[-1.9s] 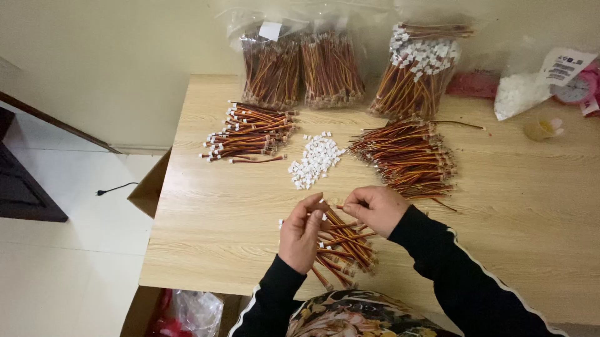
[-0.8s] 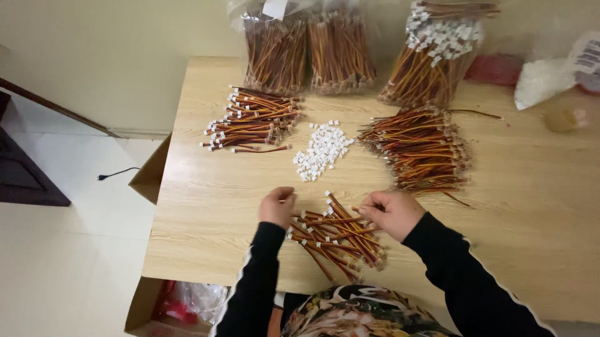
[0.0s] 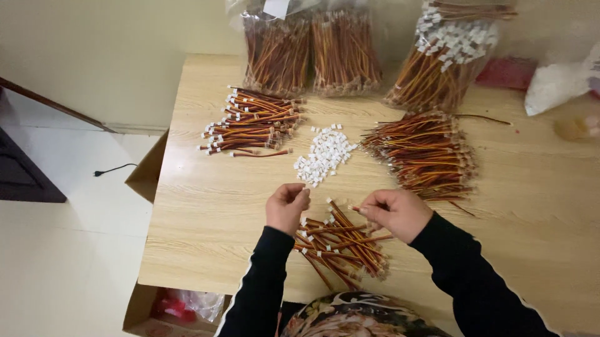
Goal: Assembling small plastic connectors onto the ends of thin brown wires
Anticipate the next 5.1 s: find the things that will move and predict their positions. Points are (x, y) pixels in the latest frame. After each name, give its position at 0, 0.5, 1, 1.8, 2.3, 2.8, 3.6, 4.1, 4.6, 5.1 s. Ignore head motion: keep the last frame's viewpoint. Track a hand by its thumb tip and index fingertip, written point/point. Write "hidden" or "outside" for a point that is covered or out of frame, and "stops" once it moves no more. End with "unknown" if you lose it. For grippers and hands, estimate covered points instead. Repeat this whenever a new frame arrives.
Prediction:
brown and orange wire: (356, 209) (356, 228) (359, 232) (359, 228) (359, 229) (360, 230) (359, 227) (356, 225) (352, 221) (358, 219)
small white plastic connector: (307, 188) (345, 227) (349, 233) (350, 232) (351, 231) (351, 232) (352, 228) (351, 226) (347, 221) (329, 213)
left hand: (309, 192)/(304, 187) (340, 229)/(342, 220) (342, 234)/(346, 225) (344, 233)/(347, 222) (344, 232)/(348, 222) (347, 236)/(348, 225) (350, 233)/(351, 221) (349, 227)/(350, 217) (343, 224)/(344, 214) (326, 218)/(326, 213)
right hand: (362, 212)/(362, 215) (366, 235)/(369, 242) (371, 244)/(375, 250) (369, 241)/(375, 241) (368, 242)/(378, 242) (370, 242)/(377, 244) (369, 240)/(371, 241) (365, 234)/(367, 235) (358, 230)/(361, 231) (368, 199)/(368, 201)

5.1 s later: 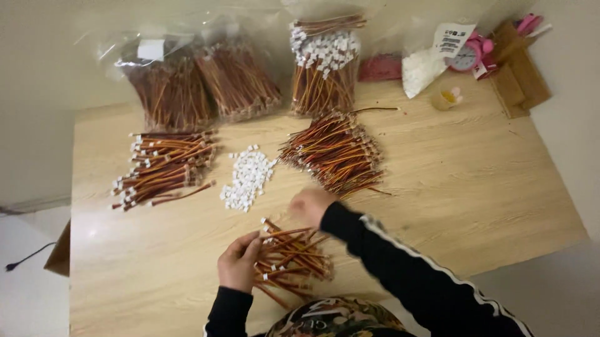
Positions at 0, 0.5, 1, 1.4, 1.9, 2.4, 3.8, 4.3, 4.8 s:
brown and orange wire: hidden hidden hidden (325, 140) (326, 237) (314, 215) (277, 253) (284, 199) (281, 194)
left hand: (259, 241)/(259, 236) (246, 246)/(243, 236) (262, 244)/(262, 234) (295, 214)/(273, 185) (318, 245)/(322, 240) (270, 249)/(273, 251) (277, 257)/(278, 256) (266, 200)/(261, 197) (272, 195)/(268, 195)
right hand: (289, 211)/(292, 212) (364, 153)/(362, 149) (350, 134)/(355, 132) (355, 135)/(354, 135) (334, 236)/(338, 233) (357, 183)/(355, 191) (277, 250)/(281, 251) (290, 199)/(290, 202) (290, 195)/(289, 197)

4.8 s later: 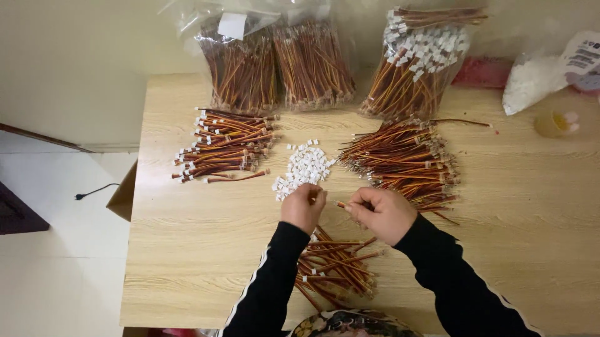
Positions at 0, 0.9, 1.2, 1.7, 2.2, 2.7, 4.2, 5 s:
brown and orange wire: (343, 206) (348, 286) (348, 288) (344, 290) (344, 287) (347, 287) (343, 281) (342, 282)
left hand: (327, 196)/(321, 193) (326, 280)/(334, 261) (326, 285)/(332, 266) (325, 291)/(331, 272) (326, 292)/(331, 274) (330, 292)/(333, 275) (334, 292)/(335, 275) (330, 287)/(331, 273)
right hand: (353, 208)/(352, 211) (360, 297)/(364, 301) (357, 297)/(363, 301) (353, 295)/(360, 300) (354, 289)/(362, 292) (354, 287)/(363, 291) (348, 278)/(356, 275) (348, 282)/(356, 285)

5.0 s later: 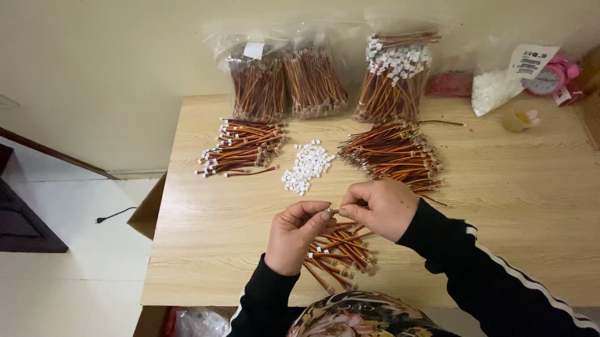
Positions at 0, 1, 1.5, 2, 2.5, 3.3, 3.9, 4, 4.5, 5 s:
left hand: (328, 216)/(328, 207) (324, 212)/(324, 203) (324, 213)/(325, 205) (326, 213)/(326, 205) (323, 212)/(323, 204) (320, 208)/(323, 199) (319, 211)/(320, 202) (317, 210)/(317, 202) (318, 207)/(320, 198) (317, 207)/(320, 197)
right hand: (341, 210)/(348, 213) (337, 206)/(343, 210) (337, 207)/(343, 214) (337, 206)/(345, 210) (334, 209)/(341, 214) (333, 206)/(340, 210) (330, 206)/(334, 209) (334, 204)/(339, 205) (332, 203)/(332, 204) (333, 203)/(337, 210)

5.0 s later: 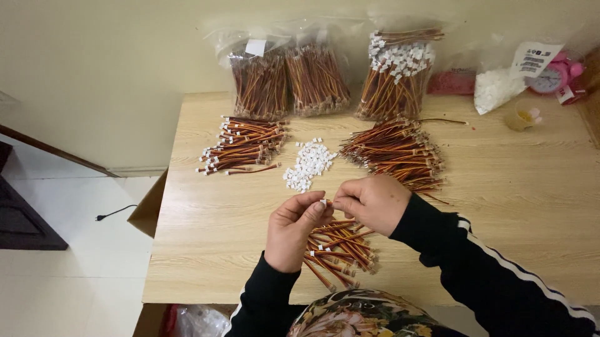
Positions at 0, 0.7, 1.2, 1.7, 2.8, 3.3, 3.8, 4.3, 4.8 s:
brown and orange wire: (330, 203) (328, 205) (333, 197) (334, 196) (333, 198) (331, 199) (346, 201) (356, 200) (353, 198)
right hand: (337, 200)/(340, 207) (332, 206)/(332, 209) (337, 195)/(341, 196) (338, 194)/(340, 199) (337, 200)/(336, 201) (334, 197)/(335, 203) (354, 199)/(359, 203) (397, 191)/(403, 194) (387, 188)/(393, 193)

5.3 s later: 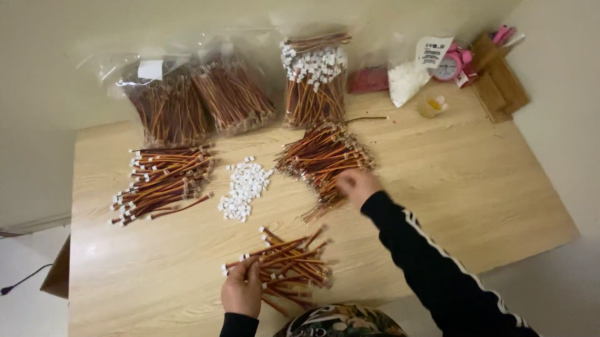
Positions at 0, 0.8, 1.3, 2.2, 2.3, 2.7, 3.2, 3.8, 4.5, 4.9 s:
brown and orange wire: hidden hidden (309, 183) (304, 222) (306, 221) (306, 217) (275, 245) (266, 244) (289, 230) (290, 226)
left hand: (256, 264)/(257, 259) (263, 258)/(263, 249) (304, 216)/(286, 189) (273, 248)/(281, 252) (266, 253)/(270, 262) (263, 253)/(266, 260) (270, 249)/(271, 255) (257, 247)/(262, 247) (241, 236)/(239, 230) (250, 221)/(244, 219)
right hand: (339, 182)/(339, 179) (342, 156)/(342, 155) (330, 180)/(325, 168) (334, 194)/(332, 200) (342, 182)/(340, 188) (345, 175)/(345, 187) (275, 245)/(278, 240) (273, 244)/(276, 242) (292, 229)/(299, 232) (294, 222)/(298, 226)

